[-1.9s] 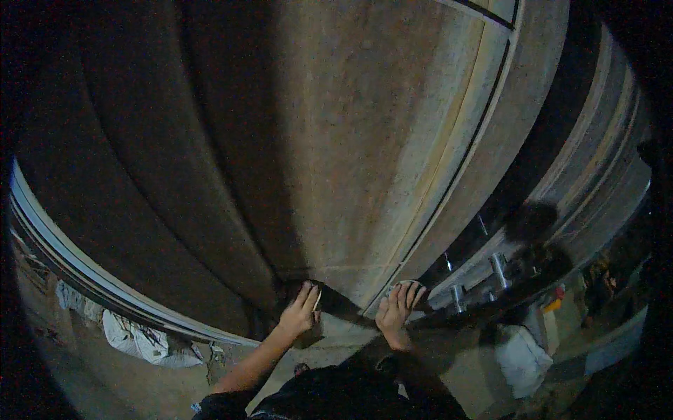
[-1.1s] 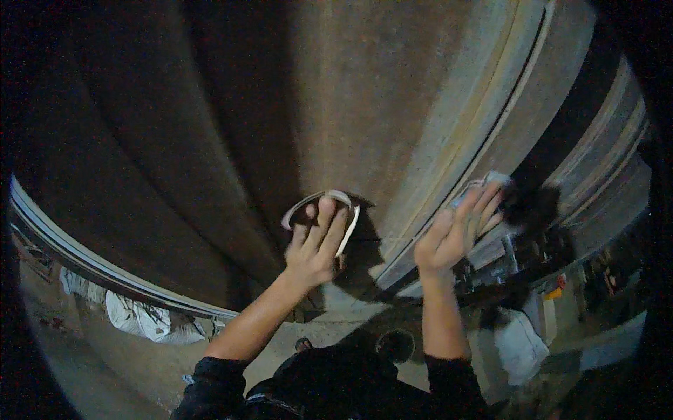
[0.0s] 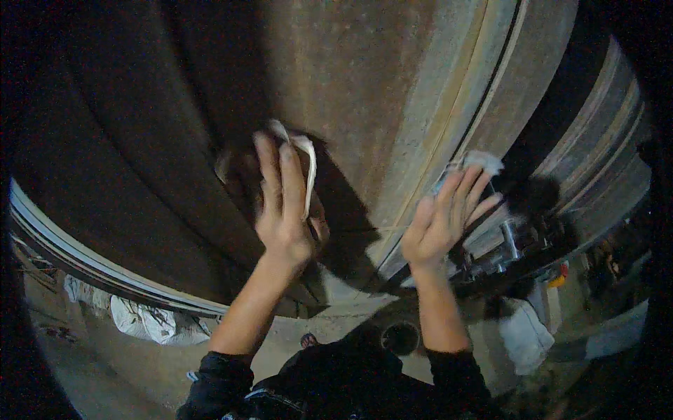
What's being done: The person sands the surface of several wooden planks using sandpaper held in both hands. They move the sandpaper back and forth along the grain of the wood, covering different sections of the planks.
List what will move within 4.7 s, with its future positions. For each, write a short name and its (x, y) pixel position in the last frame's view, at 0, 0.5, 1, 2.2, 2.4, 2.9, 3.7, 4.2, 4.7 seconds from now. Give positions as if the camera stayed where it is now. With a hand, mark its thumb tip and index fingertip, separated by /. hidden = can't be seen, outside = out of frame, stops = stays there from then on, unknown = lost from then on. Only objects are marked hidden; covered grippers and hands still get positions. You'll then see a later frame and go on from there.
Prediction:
dark brown sandpaper with cream backing: (276, 170) (296, 221) (316, 229) (301, 182) (308, 248) (328, 231) (315, 214) (297, 230) (306, 253)
folded white and blue sandpaper: (469, 176) (421, 208) (383, 226) (462, 157) (397, 241) (398, 212) (438, 207) (429, 229) (414, 245)
left hand: (298, 192)/(281, 157) (317, 243)/(307, 213) (331, 247)/(326, 221) (322, 222)/(309, 188) (319, 264)/(320, 239) (336, 245)/(339, 216) (328, 234)/(323, 207) (318, 248)/(307, 215) (325, 264)/(318, 241)
right hand: (423, 208)/(446, 179) (383, 230)/(398, 205) (356, 245)/(360, 222) (409, 202)/(436, 170) (364, 250)/(379, 226) (353, 235)/(378, 205) (405, 227)/(426, 200) (400, 244)/(423, 222) (387, 253)/(404, 232)

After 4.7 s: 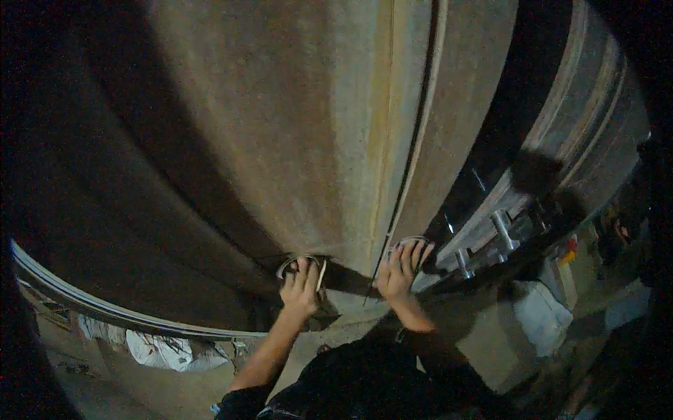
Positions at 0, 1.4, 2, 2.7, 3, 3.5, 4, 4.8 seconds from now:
dark brown sandpaper with cream backing: (302, 272) (306, 225) (310, 257) (307, 246) (261, 7) (271, 33) (254, 2) (208, 25)
folded white and blue sandpaper: (408, 251) (404, 205) (382, 244) (387, 241) outside (449, 61) outside outside
left hand: (323, 281)/(312, 259) (330, 240)/(323, 210) (336, 267)/(328, 242) (333, 256)/(324, 227) (295, 62)/outside (320, 102)/(297, 14) (293, 84)/outside (261, 85)/outside
right hand: (382, 262)/(396, 239) (370, 232)/(378, 205) (358, 261)/(365, 237) (360, 260)/(366, 233) (399, 55)/outside (419, 128)/(427, 70) (421, 56)/outside (358, 50)/outside

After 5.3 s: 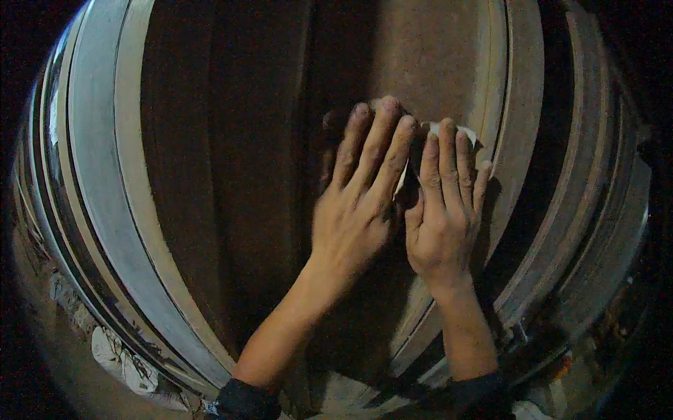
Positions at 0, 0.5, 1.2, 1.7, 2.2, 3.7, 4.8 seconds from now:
dark brown sandpaper with cream backing: (370, 147) (374, 155) (383, 80) (345, 342) (354, 283) (316, 361) (280, 325)
folded white and blue sandpaper: (446, 150) (453, 160) (470, 77) (403, 335) (448, 271) (412, 369) (460, 314)
left hand: (388, 186)/(395, 125) (390, 192)/(402, 135) (409, 122)/(407, 59) (355, 353)/(360, 330) (365, 310)/(371, 274) (336, 366)/(333, 348) (324, 351)/(318, 337)
right hand: (424, 198)/(432, 149) (429, 200)/(440, 150) (453, 102)/(458, 60) (382, 341)/(392, 324) (419, 294)/(434, 267) (391, 371)/(407, 354) (443, 329)/(466, 302)

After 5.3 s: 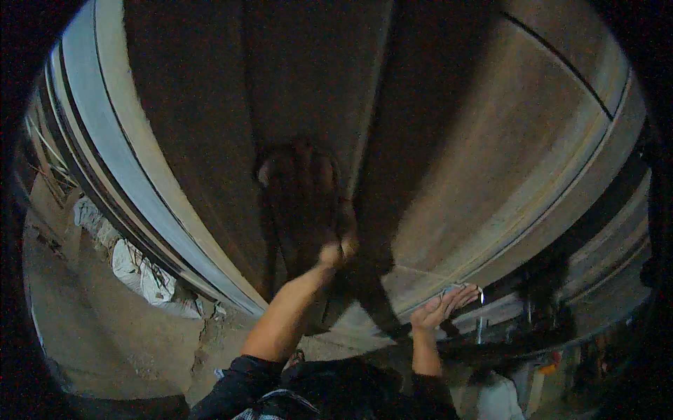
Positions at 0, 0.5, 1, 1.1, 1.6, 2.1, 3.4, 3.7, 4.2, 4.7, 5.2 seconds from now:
dark brown sandpaper with cream backing: (299, 178) (290, 71) (298, 163) (301, 32) (317, 21) hidden outside (284, 76) (298, 221) (291, 200) (275, 187)
folded white and blue sandpaper: (461, 295) (456, 296) (467, 297) (467, 297) (467, 297) hidden (508, 193) (527, 133) (469, 233) (497, 209) (516, 188)
left hand: (351, 240)/(349, 222) (352, 149)/(349, 134) (340, 193)/(341, 183) (347, 90)/(351, 86) (372, 71)/(364, 73) unknown
right hand: (435, 301)/(463, 285) (436, 301)/(462, 284) (443, 306)/(468, 287) (445, 304)/(469, 286) (449, 307)/(470, 287) (456, 292)/(480, 271) (488, 191)/(510, 166) (502, 150)/(525, 124) (452, 229)/(468, 209) (476, 213)/(496, 193) (485, 200)/(505, 180)

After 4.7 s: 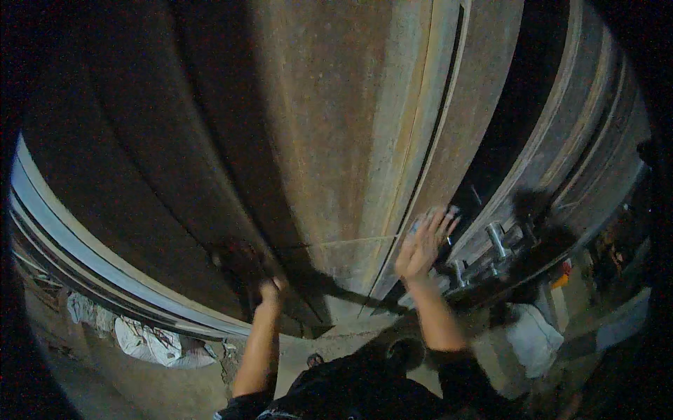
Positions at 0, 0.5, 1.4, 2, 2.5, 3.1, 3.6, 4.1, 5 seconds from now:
dark brown sandpaper with cream backing: (240, 262) (224, 251) (308, 234) (270, 209) (264, 225) (270, 216) (332, 251) (347, 243) (486, 160)
folded white and blue sandpaper: (434, 222) (451, 192) (440, 204) (445, 187) (409, 218) (458, 161) (461, 197) (455, 172) (523, 243)
left hand: (256, 258)/(259, 253) (254, 263)/(261, 261) (332, 253)/(323, 225) (308, 234)/(293, 205) (295, 243)/(273, 213) (307, 234)/(288, 207) (357, 258)/(341, 234) (376, 260)/(354, 229) (488, 181)/(500, 156)
right hand: (412, 233)/(429, 204) (418, 217)/(437, 187) (407, 230)/(428, 204) (409, 224)/(429, 199) (384, 245)/(398, 224) (421, 203)/(440, 174) (428, 220)/(445, 198) (425, 207)/(438, 181) (515, 259)/(519, 243)

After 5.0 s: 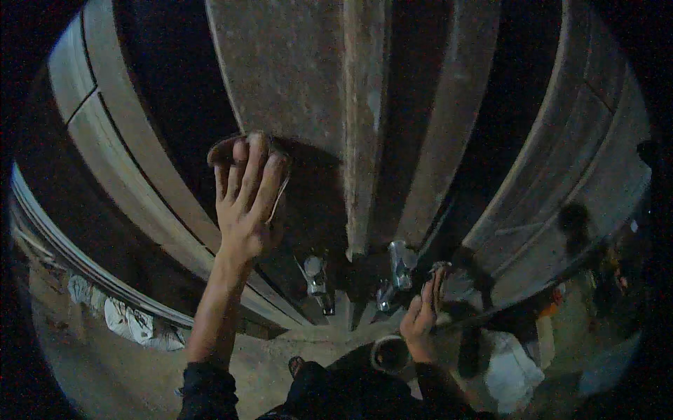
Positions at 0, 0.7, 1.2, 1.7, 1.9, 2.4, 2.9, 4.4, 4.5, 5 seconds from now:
dark brown sandpaper with cream backing: (249, 168) (301, 113) (315, 97) (300, 32) (304, 177) (317, 187) (309, 114) (309, 91) (312, 24) (325, 64)
folded white and blue sandpaper: (437, 278) (472, 235) (458, 159) (453, 170) (453, 171) (451, 170) (432, 117) (414, 144) (432, 50) (445, 32)
left hand: (277, 194)/(275, 159) (323, 145)/(332, 91) (325, 143)/(336, 86) (320, 97)/(330, 35) (321, 191)/(335, 140) (327, 206)/(348, 160) (316, 139)/(338, 75) (324, 116)/(331, 37) (326, 81)/(330, 1) (329, 131)/(349, 54)
right hand: (418, 298)/(431, 277) (449, 262)/(466, 233) (427, 191)/(438, 154) (422, 196)/(434, 160) (420, 196)/(435, 159) (421, 188)/(433, 147) (403, 159)/(410, 99) (378, 167)/(382, 115) (397, 105)/(401, 46) (397, 105)/(409, 49)

